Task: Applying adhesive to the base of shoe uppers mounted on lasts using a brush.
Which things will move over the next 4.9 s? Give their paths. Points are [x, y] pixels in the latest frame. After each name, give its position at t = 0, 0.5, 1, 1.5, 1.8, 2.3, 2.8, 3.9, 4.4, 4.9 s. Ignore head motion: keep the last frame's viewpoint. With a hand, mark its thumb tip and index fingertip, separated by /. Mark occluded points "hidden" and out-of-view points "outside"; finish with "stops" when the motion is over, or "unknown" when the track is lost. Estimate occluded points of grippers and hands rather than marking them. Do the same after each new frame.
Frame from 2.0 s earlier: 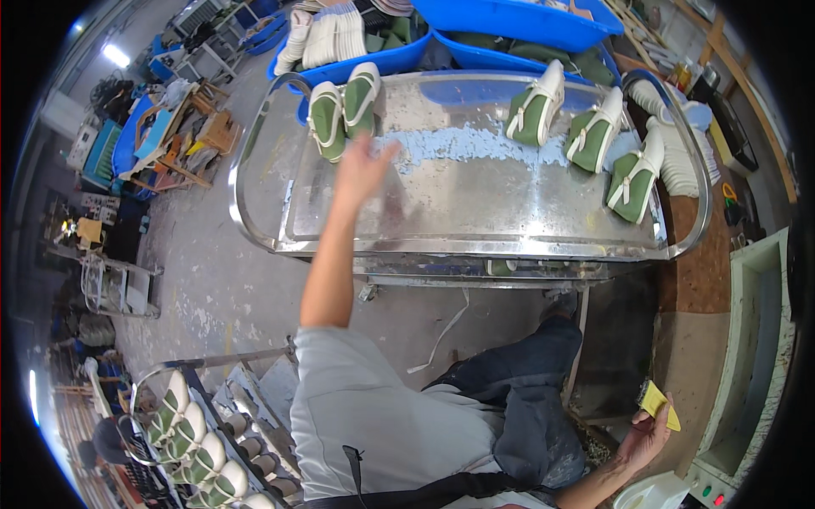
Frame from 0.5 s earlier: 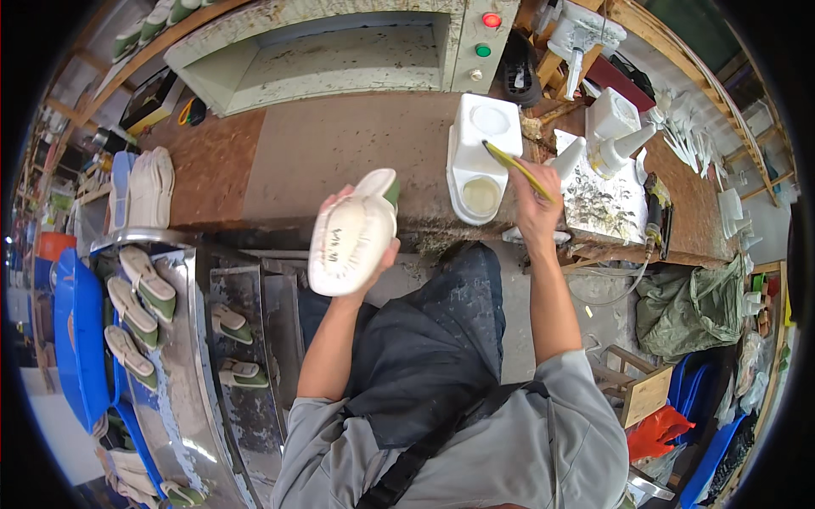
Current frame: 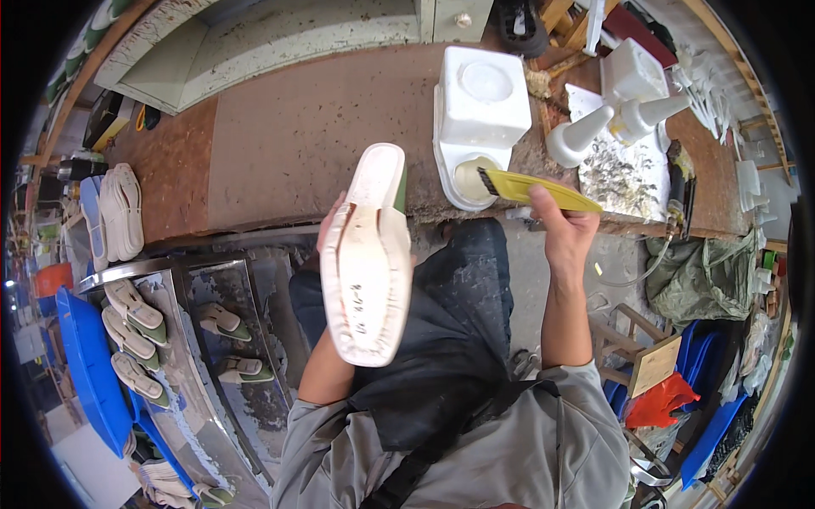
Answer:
yellow glue brush: [537, 191] [507, 196] [528, 221] [503, 280] [498, 361] [490, 443] [495, 466] [506, 462] [505, 405] [479, 470]
green and white shoe on last: [368, 257] [403, 271] [407, 279] [416, 331] [417, 360] [419, 381] [421, 385] [417, 386] [407, 386] [406, 357]
left hand: [418, 258]/[366, 203] [358, 250]/[386, 216] [361, 246]/[384, 214] [389, 330]/[392, 271] [375, 372]/[415, 314] [362, 389]/[395, 328] [354, 391]/[380, 326] [340, 392]/[357, 323] [333, 388]/[347, 312] [364, 363]/[340, 306]
right hand: [545, 188]/[542, 181] [499, 196]/[499, 188] [523, 215]/[519, 208] [501, 283]/[510, 258] [490, 372]/[505, 343] [485, 454]/[491, 434] [493, 473]/[495, 462] [502, 483]/[507, 458] [512, 423]/[517, 376] [483, 471]/[481, 454]

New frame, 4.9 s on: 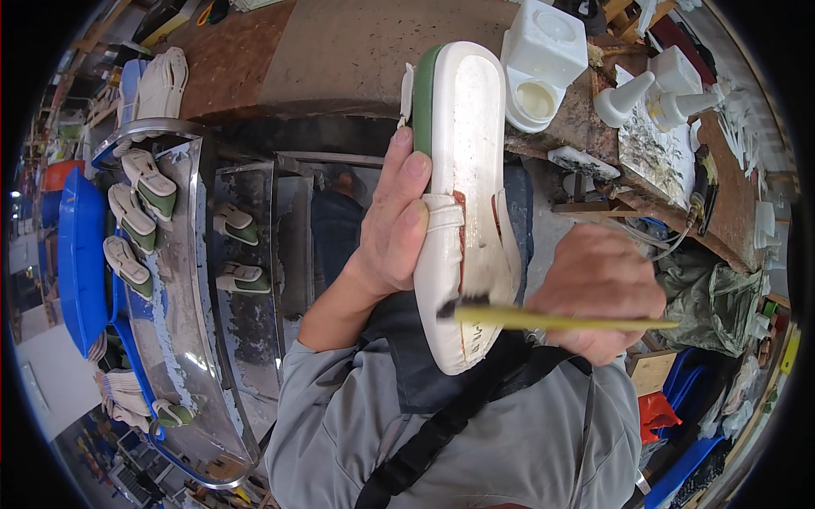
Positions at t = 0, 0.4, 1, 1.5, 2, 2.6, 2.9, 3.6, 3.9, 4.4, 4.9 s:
yellow glue brush: [554, 319] [596, 128] [568, 120] [559, 113] [548, 258] [543, 333] [548, 355] [564, 333] [569, 330] [583, 302] [529, 342]
green and white shoe on last: [462, 210] [450, 165] [440, 145] [468, 143] [458, 200] [463, 233] [473, 244] [484, 265] [489, 270] [479, 267] [434, 236]
left hand: [417, 205]/[405, 145] [419, 135]/[427, 102] [401, 103]/[430, 97] [433, 123]/[429, 73] [458, 189]/[416, 130] [462, 218]/[426, 140] [475, 240]/[448, 149] [486, 275]/[484, 182] [497, 264]/[510, 200] [490, 292]/[497, 203] [446, 235]/[402, 146]
right hand: [558, 322]/[559, 293] [600, 134]/[595, 131] [570, 115]/[562, 117] [560, 104]/[554, 93] [538, 275]/[549, 243] [540, 349]/[549, 320] [543, 371]/[551, 340] [565, 351]/[565, 322] [566, 352]/[567, 319] [579, 338]/[573, 306] [528, 356]/[522, 327]

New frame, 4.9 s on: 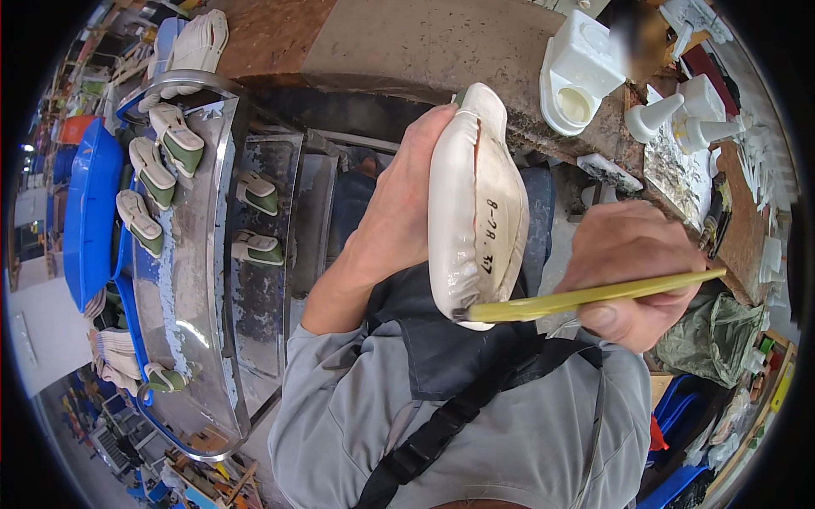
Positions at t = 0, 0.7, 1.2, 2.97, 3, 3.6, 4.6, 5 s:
yellow glue brush: [586, 296] [563, 289] [567, 334] [597, 125] [604, 127] [595, 122] [582, 273] [636, 321]
green and white shoe on last: [476, 210] [465, 221] [458, 225] [446, 129] [455, 129] [505, 119] [439, 106] [481, 141]
left hand: [489, 210]/[454, 121] [487, 236]/[498, 160] [488, 252]/[514, 163] [403, 101]/[444, 102] [417, 101]/[454, 106] [473, 106]/[493, 99] [388, 138]/[389, 72] [408, 94]/[430, 62]
right hand: [584, 310]/[579, 282] [571, 328]/[576, 294] [619, 354]/[620, 328] [596, 119]/[592, 124] [603, 120]/[599, 126] [600, 129]/[600, 117] [609, 238]/[609, 213] [640, 313]/[632, 288]

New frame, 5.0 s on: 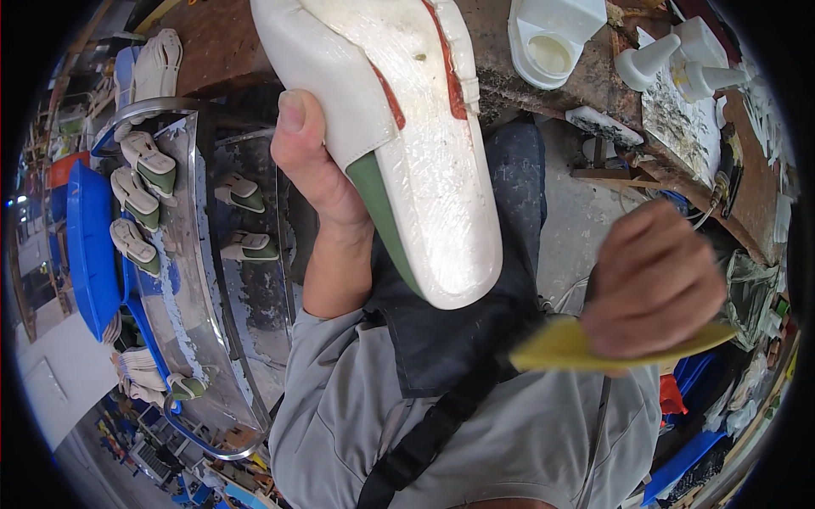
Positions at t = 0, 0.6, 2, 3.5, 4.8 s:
yellow glue brush: [611, 346] [598, 215] hidden [558, 195] [595, 94]
green and white shoe on last: [401, 127] [395, 116] [359, 179] [362, 204] [296, 263]
left hand: [278, 109]/[333, 46] [330, 189]/[365, 78] [284, 252]/[351, 119] [241, 220]/[370, 123] [274, 284]/[284, 251]
right hand: [620, 333]/[608, 303] [578, 242]/[591, 186] unknown

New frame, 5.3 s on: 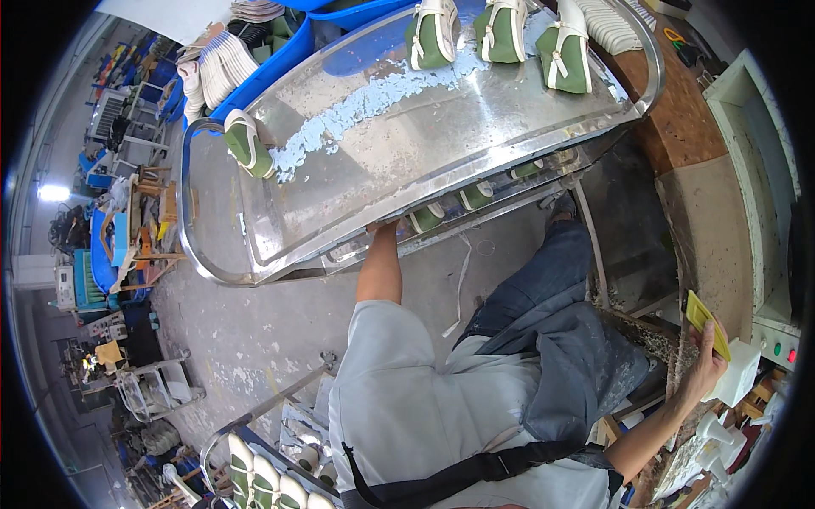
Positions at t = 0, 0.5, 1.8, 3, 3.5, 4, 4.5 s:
yellow glue brush: [707, 326] [696, 291] [739, 400] [718, 424] [705, 406] [702, 402] [729, 415]
green and white shoe on last: [427, 216] [437, 196] stops
green and white shoe on last: [248, 144] [248, 144] [696, 274] [691, 327] [664, 343] [657, 349] [682, 385]
left hand: [407, 201]/[398, 192] [353, 201]/[356, 176] [707, 330]/[724, 274] [687, 360]/[729, 326] [700, 313]/[698, 323] [691, 311]/[690, 330] [709, 363]/[710, 359]
right hand: [712, 323]/[710, 316] [701, 291]/[698, 281] [738, 405]/[735, 399] [714, 436]/[716, 430] [706, 406]/[708, 404] [703, 400]/[703, 398] [729, 418]/[730, 415]

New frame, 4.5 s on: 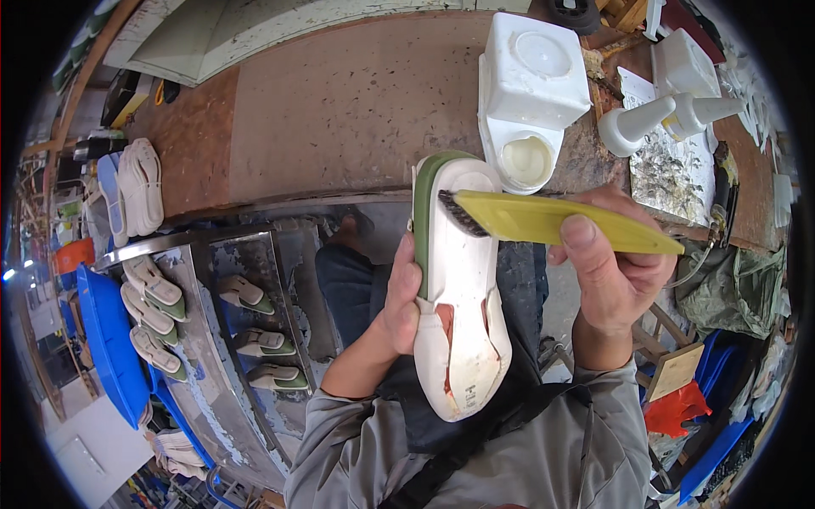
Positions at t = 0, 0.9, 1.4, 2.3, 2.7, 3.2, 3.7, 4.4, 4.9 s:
yellow glue brush: [560, 223] [512, 414] [508, 440] [487, 492] outside [502, 495] [513, 476] [509, 432] [528, 442]
green and white shoe on last: [458, 286] [423, 379] [418, 388] [411, 404] [384, 449] [382, 399] [378, 464] [405, 397] [403, 399]
left hand: [403, 275]/[439, 213] [368, 390]/[388, 316] unknown
right hand: [565, 228]/[570, 206] [515, 432]/[533, 398] [503, 456]/[518, 426] [511, 502]/[504, 475] outside/[478, 508] outside [482, 480]/[498, 459] [529, 439]/[529, 411] [544, 461]/[544, 423]

